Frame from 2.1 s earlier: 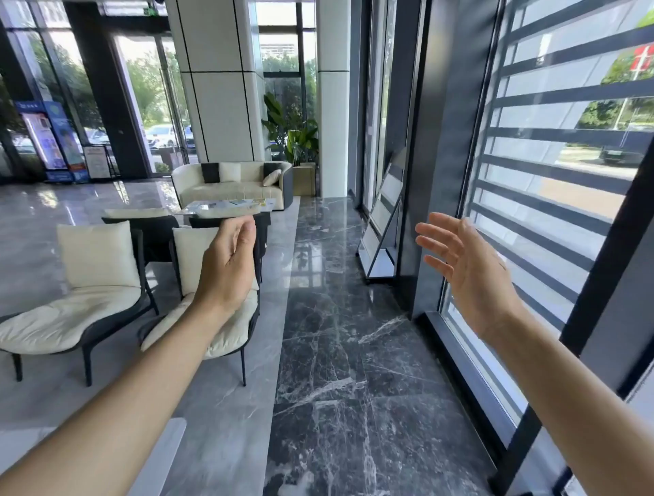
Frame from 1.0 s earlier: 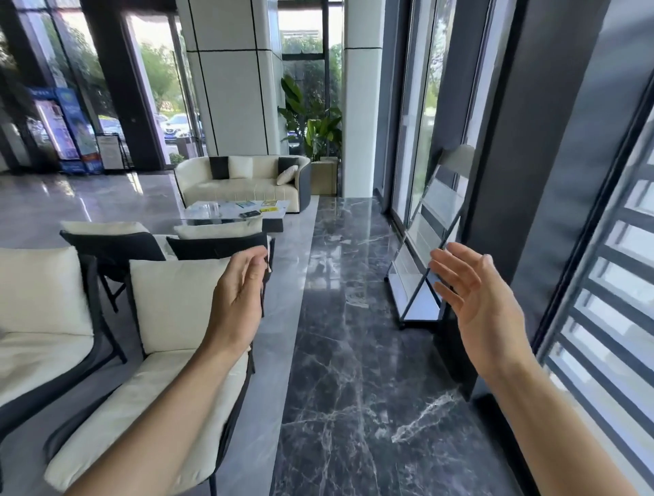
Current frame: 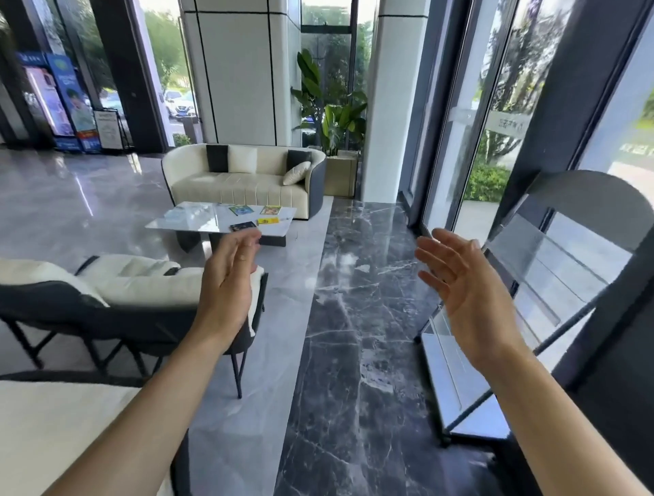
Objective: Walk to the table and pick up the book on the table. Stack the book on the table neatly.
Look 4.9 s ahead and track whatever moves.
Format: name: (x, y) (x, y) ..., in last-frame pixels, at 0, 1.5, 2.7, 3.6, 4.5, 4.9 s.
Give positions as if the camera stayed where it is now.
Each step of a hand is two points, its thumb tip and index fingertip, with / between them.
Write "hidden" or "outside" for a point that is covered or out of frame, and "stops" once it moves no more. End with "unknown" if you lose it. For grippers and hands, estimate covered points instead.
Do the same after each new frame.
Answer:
green magazine with snowman cover: (270, 211) (270, 211) (270, 211) (270, 211) (264, 206) (245, 207)
left hand: (252, 235)/(266, 230) (262, 142)/(265, 142) (252, 150)/(255, 153) (261, 200)/(262, 203) (255, 206)/(256, 206) (240, 209)/(241, 208)
right hand: (467, 239)/(429, 229) (310, 136)/(304, 137) (282, 148)/(279, 149) (281, 202)/(279, 206) (272, 209)/(272, 209) (256, 207)/(255, 206)

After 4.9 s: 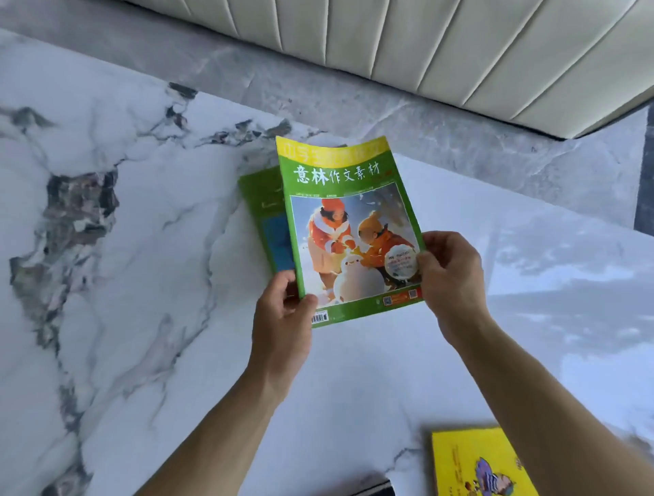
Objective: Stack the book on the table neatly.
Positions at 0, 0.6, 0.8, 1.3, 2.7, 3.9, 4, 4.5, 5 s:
green magazine with snowman cover: (350, 231) (324, 231) (319, 234) (345, 292) (350, 361) stops
green magazine with blue cover art: (281, 230) (281, 230) (313, 243) (337, 296) (350, 385) (350, 385) (350, 385) hidden hidden
yellow cartoon book: (486, 472) (486, 472) (486, 472) (486, 472) (486, 472) (507, 445) (466, 422) (336, 383) (328, 387)
left hand: (314, 297)/(319, 281) (303, 292)/(275, 267) (289, 277)/(293, 275) (293, 326)/(302, 309) (363, 467)/(359, 465) (432, 448)/(445, 443) (393, 441)/(409, 430) (274, 422)/(277, 405) (270, 414)/(267, 395)
right hand: (427, 257)/(419, 243) (391, 253)/(391, 236) (385, 259)/(381, 240) (403, 319)/(398, 312) outside outside/(510, 490) (498, 472)/(494, 469) (390, 407)/(376, 396) (400, 401)/(397, 395)

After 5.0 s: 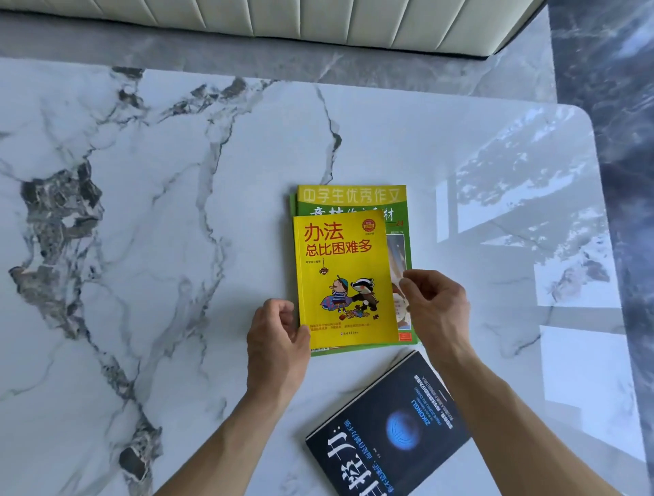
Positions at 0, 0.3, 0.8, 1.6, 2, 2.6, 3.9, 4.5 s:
black book with blue circle: (390, 433) (390, 433) (390, 433) (388, 419) (388, 333) (345, 297) (347, 278) (350, 279)
left hand: (302, 326)/(295, 312) (304, 345)/(295, 333) (329, 468)/(296, 455) (324, 470)/(322, 450) (305, 350)/(297, 335) (316, 280)/(319, 260) (319, 291)/(309, 284) (335, 289)/(326, 272)
right hand: (405, 279)/(401, 276) (439, 309)/(429, 310) (454, 405)/(452, 386) (454, 409)/(447, 407) (458, 363)/(453, 354) (413, 301)/(398, 304) (392, 286)/(385, 278) (393, 290)/(393, 271)

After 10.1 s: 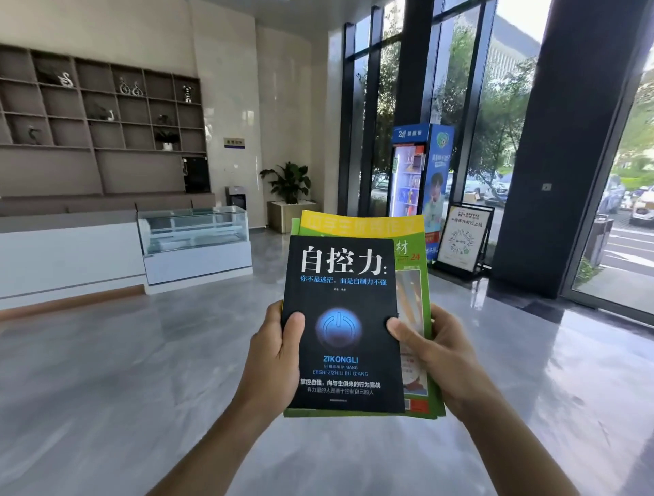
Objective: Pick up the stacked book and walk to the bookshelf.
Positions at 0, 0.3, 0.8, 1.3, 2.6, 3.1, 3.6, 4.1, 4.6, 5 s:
green magazine with snowman cover: (363, 310) (337, 231) (307, 200) (303, 191) (288, 177) (282, 175) (271, 173) (257, 170) (239, 170) (221, 171)
green magazine with blue cover art: (360, 314) (335, 233) (306, 201) (302, 192) (288, 178) (282, 176) (271, 174) (257, 170) (239, 170) (221, 171)
black book with blue circle: (341, 321) (325, 237) (301, 204) (298, 194) (285, 179) (280, 177) (269, 175) (256, 171) (238, 171) (221, 172)
left hand: (298, 303)/(308, 296) (302, 232)/(308, 229) (287, 200)/(290, 197) (289, 191)/(291, 188) (280, 177)/(281, 176) (275, 176)/(276, 175) (265, 173)/(265, 173) (253, 170)/(253, 170) (235, 170)/(234, 170) (218, 171)/(217, 171)
right hand: (389, 312)/(390, 302) (352, 237)/(353, 234) (314, 200)/(316, 200) (309, 195)/(309, 193) (291, 178)/(292, 178) (285, 175)/(285, 176) (274, 174)/(274, 174) (259, 171)/(259, 170) (241, 171)/(240, 169) (223, 172)/(222, 170)

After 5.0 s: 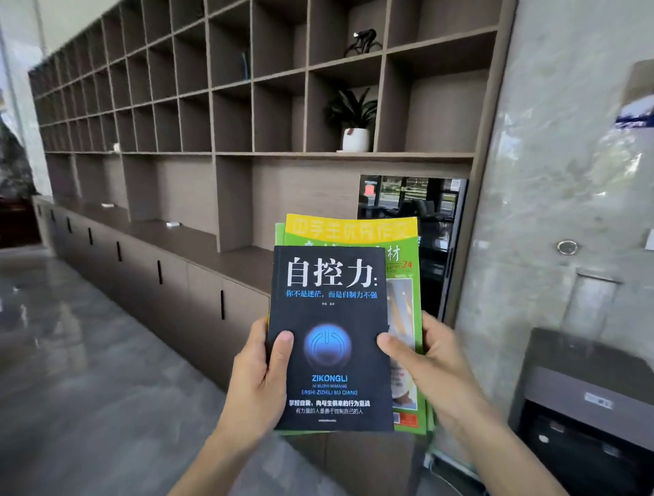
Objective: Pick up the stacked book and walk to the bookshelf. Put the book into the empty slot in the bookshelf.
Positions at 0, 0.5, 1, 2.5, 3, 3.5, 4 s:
green magazine with snowman cover: (353, 321) (282, 242) (236, 215) (240, 215) (247, 231) (248, 239) (246, 241)
green magazine with blue cover art: (349, 326) (281, 244) (235, 217) (239, 215) (246, 231) (246, 240) (246, 240)
black book with blue circle: (330, 337) (272, 251) (228, 221) (234, 219) (241, 235) (241, 242) (239, 244)
left hand: (284, 327)/(293, 320) (250, 247)/(253, 243) (210, 218)/(214, 216) (229, 218)/(230, 215) (235, 234)/(238, 230) (235, 241)/(239, 238) (234, 243)/(238, 238)
right hand: (377, 331)/(375, 311) (296, 250)/(296, 242) (245, 219)/(246, 214) (241, 221)/(242, 217) (248, 238)/(250, 233) (246, 244)/(251, 243) (244, 246)/(251, 243)

